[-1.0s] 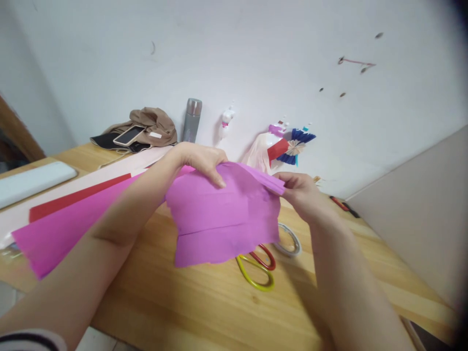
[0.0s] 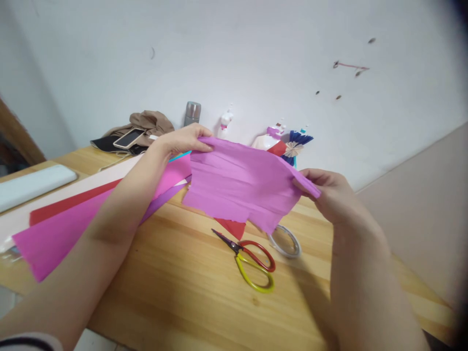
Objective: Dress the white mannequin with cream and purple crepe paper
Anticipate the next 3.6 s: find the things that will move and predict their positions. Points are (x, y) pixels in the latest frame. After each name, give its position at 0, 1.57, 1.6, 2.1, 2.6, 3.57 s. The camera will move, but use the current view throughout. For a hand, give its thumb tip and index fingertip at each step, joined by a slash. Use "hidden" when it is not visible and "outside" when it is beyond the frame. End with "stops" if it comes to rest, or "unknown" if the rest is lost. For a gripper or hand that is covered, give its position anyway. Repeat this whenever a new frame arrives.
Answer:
purple crepe paper sheet: (245, 183) (228, 194) (228, 197) (237, 208) (254, 252) (215, 221)
left hand: (216, 152)/(209, 152) (238, 171)/(236, 168) (239, 170)/(235, 166) (221, 185)/(227, 178) (221, 189)/(227, 190) (255, 199)/(247, 198)
right hand: (285, 184)/(291, 184) (254, 214)/(247, 186) (253, 215)/(247, 190) (259, 202)/(267, 216) (279, 208)/(268, 210) (256, 188)/(259, 186)

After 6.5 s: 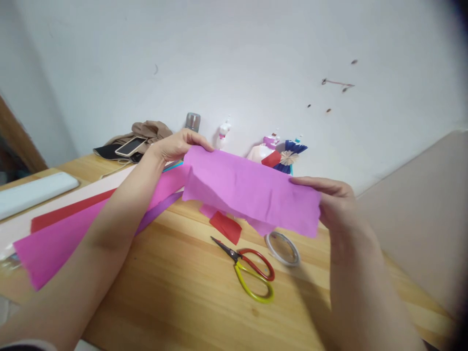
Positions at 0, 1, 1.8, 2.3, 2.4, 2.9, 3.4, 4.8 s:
purple crepe paper sheet: (250, 191) (237, 194) (230, 200) (229, 199) (229, 199) (232, 185) (235, 178) (233, 179)
left hand: (205, 153)/(208, 148) (204, 164)/(213, 157) (200, 170)/(199, 169) (198, 169)/(197, 169) (197, 168)/(196, 168) (205, 146)/(204, 145) (205, 135)/(200, 137) (208, 137)/(206, 139)
right hand: (298, 193)/(296, 182) (277, 192)/(276, 186) (267, 205)/(271, 210) (267, 206)/(273, 214) (268, 204)/(273, 212) (272, 198)/(275, 204) (277, 183)/(283, 191) (279, 190)/(282, 192)

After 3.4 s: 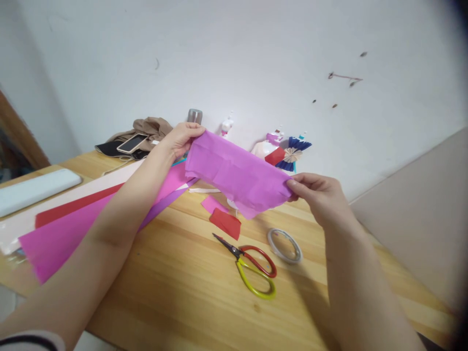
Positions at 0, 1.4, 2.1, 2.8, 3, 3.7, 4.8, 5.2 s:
purple crepe paper sheet: (238, 175) (235, 176) (249, 178) (247, 183) (243, 181) (239, 194) (225, 186) (226, 188)
left hand: (207, 131)/(202, 133) (210, 133)/(208, 136) (218, 139)/(211, 141) (227, 153)/(229, 146) (231, 157)/(235, 153) (234, 170)/(236, 172) (223, 158)/(226, 163) (223, 160)/(225, 164)
right hand: (281, 180)/(287, 188) (282, 187)/(285, 189) (299, 178)/(306, 178) (289, 183)/(291, 174) (283, 185)/(285, 180) (276, 192)/(276, 194) (254, 194)/(252, 199) (248, 190)/(246, 196)

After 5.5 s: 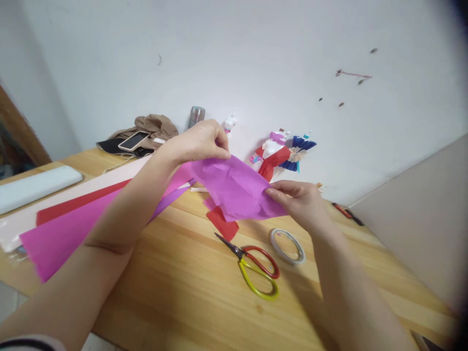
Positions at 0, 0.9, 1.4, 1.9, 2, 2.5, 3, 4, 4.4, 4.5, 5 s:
purple crepe paper sheet: (237, 189) (244, 193) (242, 192) (243, 187) (242, 184) (213, 186) (210, 191) (188, 209) stops
cream crepe paper piece: (234, 199) (234, 199) (234, 199) (234, 199) (234, 199) (234, 199) (234, 199) (234, 199) (220, 195) (221, 195) (223, 187)
left hand: (224, 158)/(225, 159) (213, 155)/(206, 157) (207, 148)/(203, 151) (207, 142)/(205, 144) (209, 136)/(204, 139) (208, 134)/(208, 138) (208, 140)/(207, 144) (204, 170)/(210, 168) (211, 182)/(211, 184) (207, 187)/(215, 183) (217, 171)/(213, 171)
right hand: (264, 189)/(264, 195) (281, 191)/(286, 200) (283, 190)/(287, 199) (281, 191)/(285, 200) (278, 193)/(282, 201) (246, 220)/(259, 228) (234, 224)/(244, 229) (232, 213)/(226, 200) (225, 220)/(212, 212) (224, 218)/(215, 210) (226, 219)/(216, 210)

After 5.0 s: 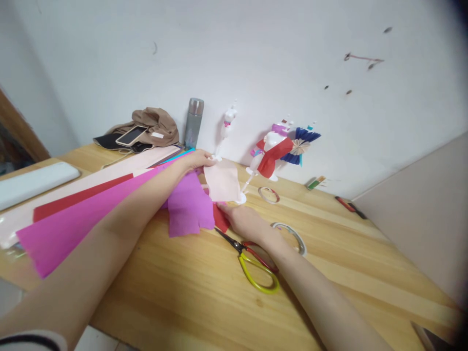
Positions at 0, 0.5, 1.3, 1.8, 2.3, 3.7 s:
cream crepe paper piece: (222, 181) (225, 174) (229, 181) (223, 193) (224, 196) (197, 181)
left hand: (216, 165)/(213, 165) (221, 157)/(219, 155) (217, 159)/(217, 160) (184, 166)/(185, 163) (179, 174)/(180, 165) (187, 166)/(184, 162)
right hand: (226, 214)/(216, 205) (237, 189)/(244, 193) unknown

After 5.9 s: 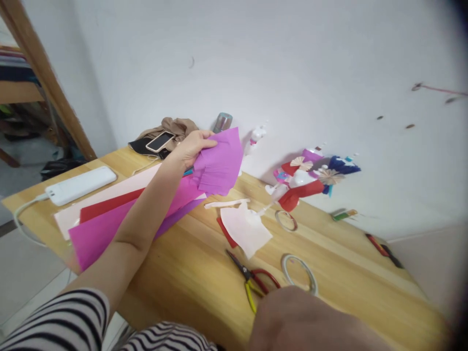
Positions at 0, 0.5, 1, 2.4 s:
purple crepe paper sheet: (219, 162) (239, 176) (255, 212) (279, 241)
left hand: (218, 147)/(219, 142) (237, 152)/(238, 147) (265, 174)/(263, 175) (246, 164)/(251, 153)

